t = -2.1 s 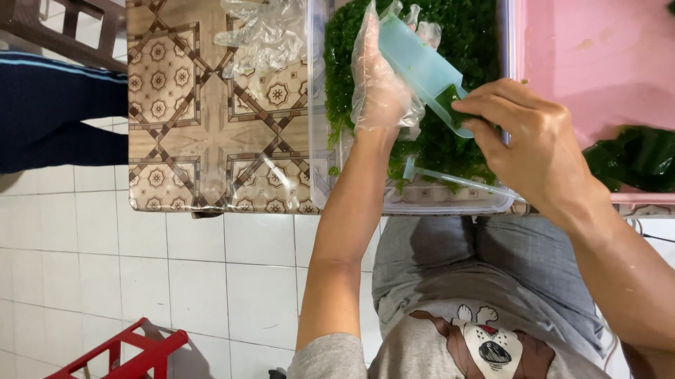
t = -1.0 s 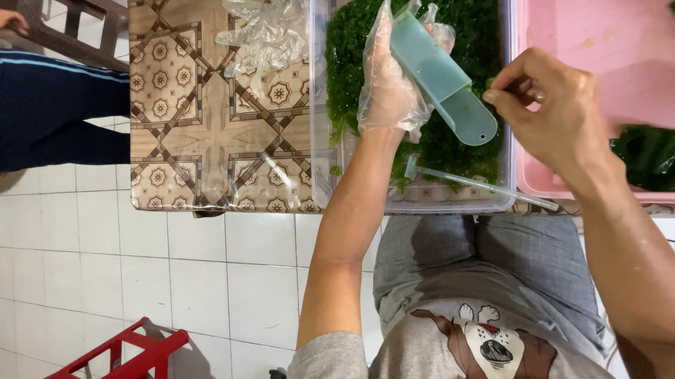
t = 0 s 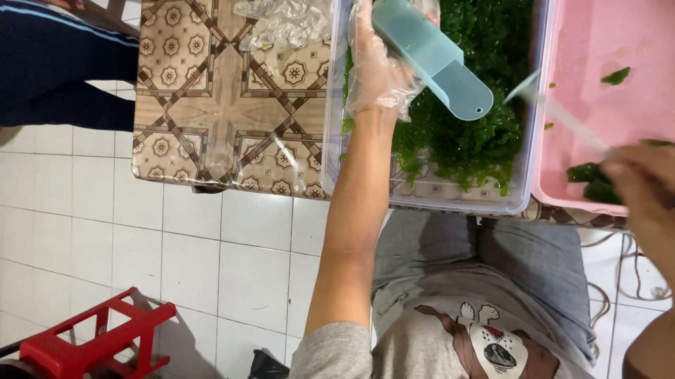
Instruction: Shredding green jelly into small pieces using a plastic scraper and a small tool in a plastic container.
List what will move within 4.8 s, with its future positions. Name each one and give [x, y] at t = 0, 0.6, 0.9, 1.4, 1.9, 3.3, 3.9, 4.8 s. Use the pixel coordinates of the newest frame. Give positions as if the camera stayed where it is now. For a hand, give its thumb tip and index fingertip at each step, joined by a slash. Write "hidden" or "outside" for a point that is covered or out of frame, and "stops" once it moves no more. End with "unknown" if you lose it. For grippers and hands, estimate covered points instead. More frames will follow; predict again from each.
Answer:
light blue plastic shredder tube: [430, 55] [470, 74] [473, 81] [476, 78] [479, 80] [460, 66] [462, 71] [469, 75]
thin translucent plastic plunger: [575, 124] [513, 120] [495, 108] [493, 104] [495, 99] hidden [505, 97] hidden
left hand: [362, 8]/outside [417, 7]/outside [431, 0]/[452, 6] outside/[454, 3] outside/[464, 4] outside outside/[428, 3] outside
right hand: [604, 168]/[598, 157] [506, 128]/[520, 106] [488, 130]/[504, 98] [483, 127]/[500, 102] [477, 118]/[500, 104] [474, 102]/[508, 94] [537, 116]/[529, 114] [505, 80]/[502, 54]

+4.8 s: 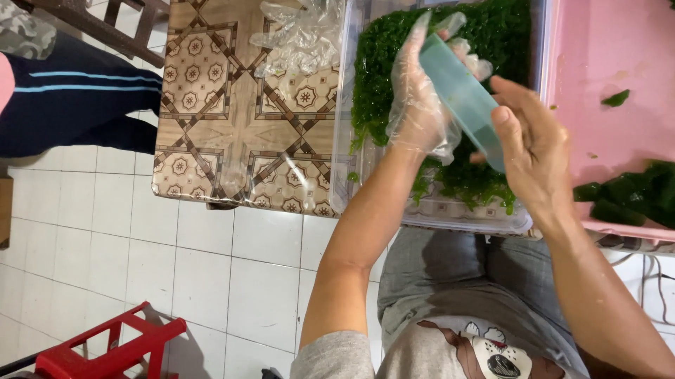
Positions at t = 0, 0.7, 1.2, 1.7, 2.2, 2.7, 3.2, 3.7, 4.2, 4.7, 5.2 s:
light blue plastic shredder tube: [468, 101] [469, 93] [417, 101] [443, 112] [446, 111] [448, 112] [446, 113] [441, 115] [436, 117] [443, 117] [441, 113]
thin translucent plastic plunger: hidden hidden [514, 168] [543, 116] [538, 113] [536, 109] [538, 116] [533, 117] [528, 124] [560, 130] [533, 121]
left hand: [423, 20]/[445, 34] [431, 25]/[444, 34] [465, 59]/[459, 42] [477, 128]/[484, 108] [473, 131]/[482, 106] [476, 130]/[466, 113] [473, 139]/[477, 123] [471, 137]/[470, 124] [469, 142]/[471, 128] [473, 141]/[479, 123] [469, 137]/[475, 110]
right hand: [500, 108]/[498, 82] [486, 102]/[497, 117] [541, 175]/[527, 169] [564, 133]/[554, 114] [554, 130]/[548, 107] [564, 114]/[544, 105] [553, 129]/[546, 114] [547, 128]/[541, 112] [571, 126]/[538, 121] [593, 142]/[575, 135] [566, 124]/[547, 129]

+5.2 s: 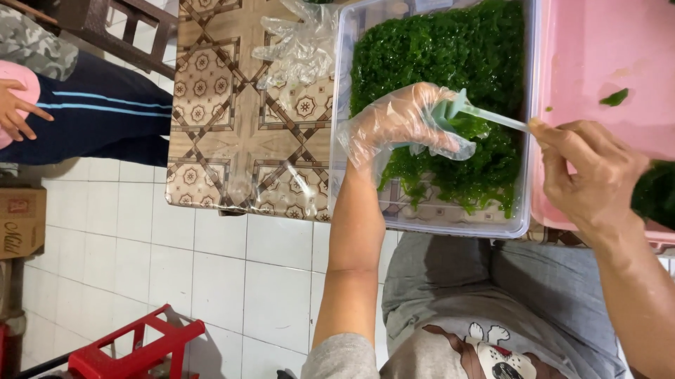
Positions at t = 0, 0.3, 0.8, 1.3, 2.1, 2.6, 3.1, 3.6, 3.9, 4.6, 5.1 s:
light blue plastic shredder tube: [428, 122] [430, 121] [429, 125] [435, 127] [434, 117] [414, 110] [416, 101] [426, 105] [427, 104] [439, 106] [465, 92]
thin translucent plastic plunger: [523, 126] [549, 129] [515, 128] [520, 140] [541, 133] [511, 171] [504, 199] stops
green jelly piece: hidden hidden hidden hidden hidden hidden hidden hidden [666, 70] [616, 83] [568, 94]
left hand: [457, 146]/[463, 118] [458, 145]/[467, 117] [460, 150]/[467, 131] [456, 154]/[469, 131] [457, 145]/[470, 120] [424, 44]/[429, 33] [371, 34]/[410, 31] [383, 33]/[419, 35] [383, 33]/[421, 34] [394, 28]/[427, 15] [398, 32]/[432, 30]
right hand: [558, 128]/[539, 134] [565, 143]/[561, 130] [533, 143]/[523, 124] [560, 146]/[532, 144] [587, 141]/[556, 130] [559, 175]/[533, 184] outside outside outside [614, 91]/[621, 92] [586, 98]/[575, 102]

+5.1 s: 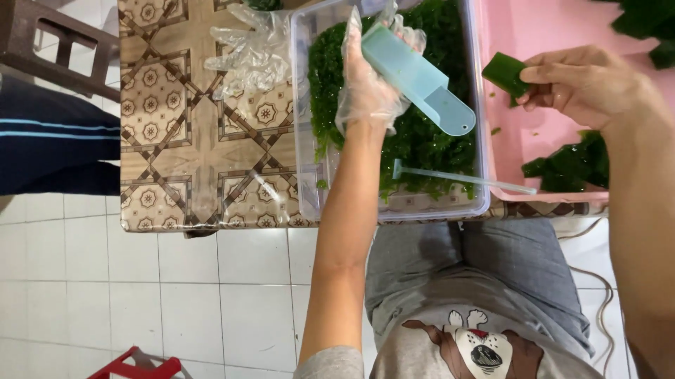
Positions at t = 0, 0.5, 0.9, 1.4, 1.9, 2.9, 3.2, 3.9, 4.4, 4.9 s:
light blue plastic shredder tube: [418, 80] [420, 76] [391, 69] [382, 78] [413, 94] [420, 92] [423, 91] [425, 94] [422, 66] [364, 85]
thin translucent plastic plunger: [465, 179] [465, 179] [460, 178] [489, 130] [447, 123] [451, 112] hidden hidden hidden [460, 157]
green jelly piece: [507, 75] [435, 85] hidden hidden hidden hidden hidden hidden hidden hidden
left hand: [349, 27]/[380, 24] [340, 33]/[361, 32] [314, 39]/[358, 34] [320, 50]/[316, 35] [360, 24]/[385, 36] [366, 20]/[394, 31] [370, 25]/[403, 35] [368, 20]/[407, 30] [427, 27]/[438, 34] [372, 68]/[380, 35]
right hand: [523, 77]/[515, 81] [470, 86]/[467, 78] [483, 189]/[478, 168] [536, 150]/[520, 137] [462, 127]/[465, 112] [438, 125]/[453, 107] [430, 118]/[452, 104] [446, 107]/[457, 90] [440, 91]/[446, 87] [494, 172]/[481, 164]

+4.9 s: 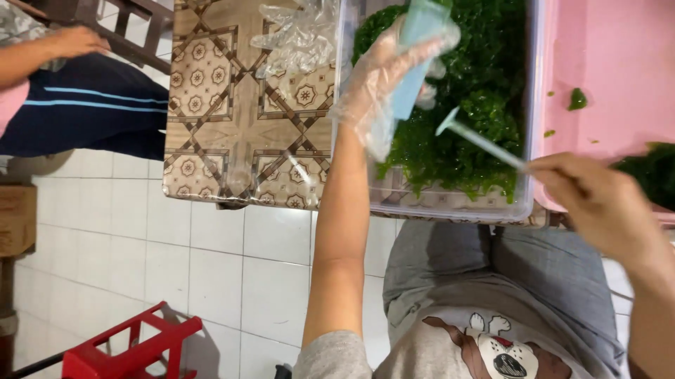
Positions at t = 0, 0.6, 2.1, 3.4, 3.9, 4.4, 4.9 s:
light blue plastic shredder tube: [412, 72] [425, 103] [431, 109] [437, 110] [435, 103] [439, 104] [421, 91]
thin translucent plastic plunger: [506, 157] [540, 103] [536, 111] [529, 111] [532, 111] [550, 117] [531, 144]
left hand: [425, 54]/[436, 19] [443, 133]/[460, 84] [448, 140]/[468, 101] [446, 145]/[471, 103] [448, 136]/[471, 96] [452, 141]/[478, 108] [448, 102]/[471, 70]
right hand: [542, 177]/[529, 166] [568, 119]/[552, 99] [567, 129]/[556, 111] [565, 122]/[548, 107] [575, 120]/[551, 110] [598, 121]/[572, 113] [575, 147]/[557, 143]

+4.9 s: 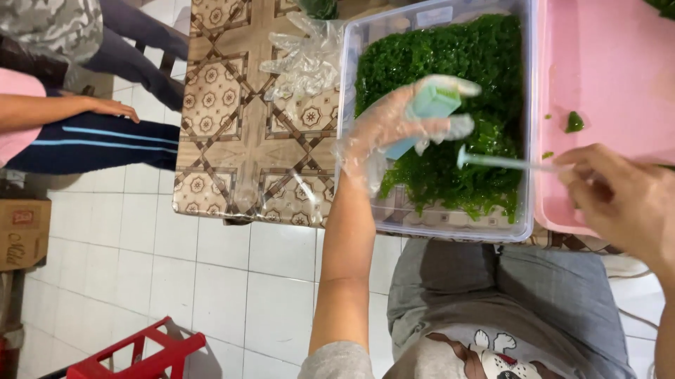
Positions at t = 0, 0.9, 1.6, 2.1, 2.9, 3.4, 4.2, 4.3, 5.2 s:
light blue plastic shredder tube: [421, 116] [436, 93] [438, 105] [442, 100] [437, 103] [436, 103] [436, 101] [437, 104] [442, 103]
thin translucent plastic plunger: [529, 165] [501, 220] stops
green jelly piece: hidden hidden hidden hidden [655, 27] [610, 62] [624, 53] [631, 49] [565, 103]
left hand: [446, 127]/[467, 97] [407, 32]/outside [414, 42]/[436, 14] [411, 33]/[431, 16] [392, 37]/[423, 36] [396, 34]/[426, 31] [390, 42]/[423, 37] [392, 40]/[427, 35] [384, 46]/[413, 38]
right hand: [571, 168]/[554, 164] [536, 92]/outside [594, 62]/outside [473, 182]/[439, 133] [670, 41]/outside [636, 69]/[613, 49] [604, 71]/[607, 54] [614, 68]/[609, 58] [579, 110]/[546, 92]

